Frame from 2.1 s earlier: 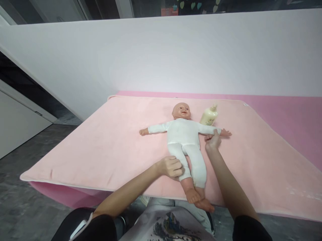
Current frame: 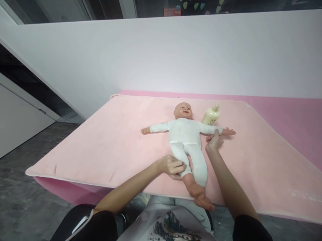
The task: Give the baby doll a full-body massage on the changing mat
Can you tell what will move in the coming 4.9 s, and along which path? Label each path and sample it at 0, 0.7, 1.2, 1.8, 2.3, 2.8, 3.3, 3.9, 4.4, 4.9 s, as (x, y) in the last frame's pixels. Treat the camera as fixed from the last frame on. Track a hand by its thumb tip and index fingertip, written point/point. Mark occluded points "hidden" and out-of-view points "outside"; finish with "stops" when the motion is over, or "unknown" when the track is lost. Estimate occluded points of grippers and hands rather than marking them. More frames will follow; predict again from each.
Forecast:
left hand: (186, 182)/(185, 168) (169, 141)/(174, 141) unknown
right hand: (216, 130)/(216, 134) (198, 136)/(195, 127) (199, 133)/(200, 125) (214, 129)/(215, 135) (215, 129)/(215, 134) (199, 135)/(197, 126) (206, 129)/(208, 128) (214, 129)/(215, 134) (199, 135)/(197, 127) unknown

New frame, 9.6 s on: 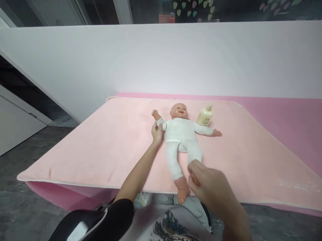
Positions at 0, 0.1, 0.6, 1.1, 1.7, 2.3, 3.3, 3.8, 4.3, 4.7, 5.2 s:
right hand: (192, 171)/(191, 174) (194, 178)/(193, 182) (181, 146)/(178, 146) (191, 178)/(188, 180) (186, 169)/(183, 168) (186, 150)/(183, 149) (199, 166)/(197, 164) (193, 146)/(191, 144) (199, 189)/(194, 182) (201, 154)/(198, 155) (190, 124)/(189, 123)

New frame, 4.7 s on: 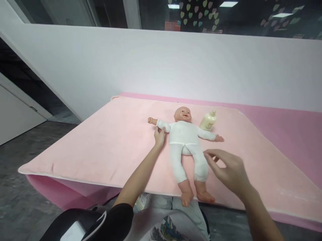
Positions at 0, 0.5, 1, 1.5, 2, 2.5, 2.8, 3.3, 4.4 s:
left hand: (164, 127)/(163, 127) (165, 127)/(163, 126) (158, 125)/(153, 122) (147, 121)/(146, 120) (146, 123)/(149, 122) stops
right hand: (208, 157)/(205, 157) (197, 127)/(195, 126) unknown

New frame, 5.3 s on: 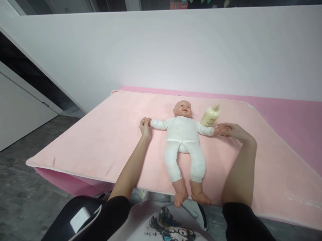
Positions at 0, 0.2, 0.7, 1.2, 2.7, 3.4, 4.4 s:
left hand: (149, 118)/(146, 118) (149, 118)/(146, 118) (149, 118)/(146, 118) (150, 118)/(146, 118) (150, 118)/(147, 118) (149, 118)/(147, 119) (141, 119)/(146, 116)

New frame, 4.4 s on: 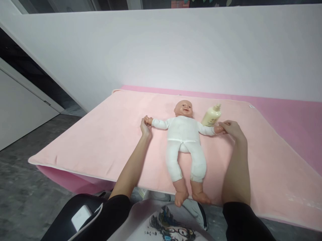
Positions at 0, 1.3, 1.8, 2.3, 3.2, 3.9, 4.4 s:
right hand: (219, 123)/(222, 126) (220, 129)/(218, 128) (221, 133)/(219, 129) (219, 132)/(221, 132) (225, 129)/(224, 130) (222, 134)/(221, 129) (224, 133)/(222, 129)

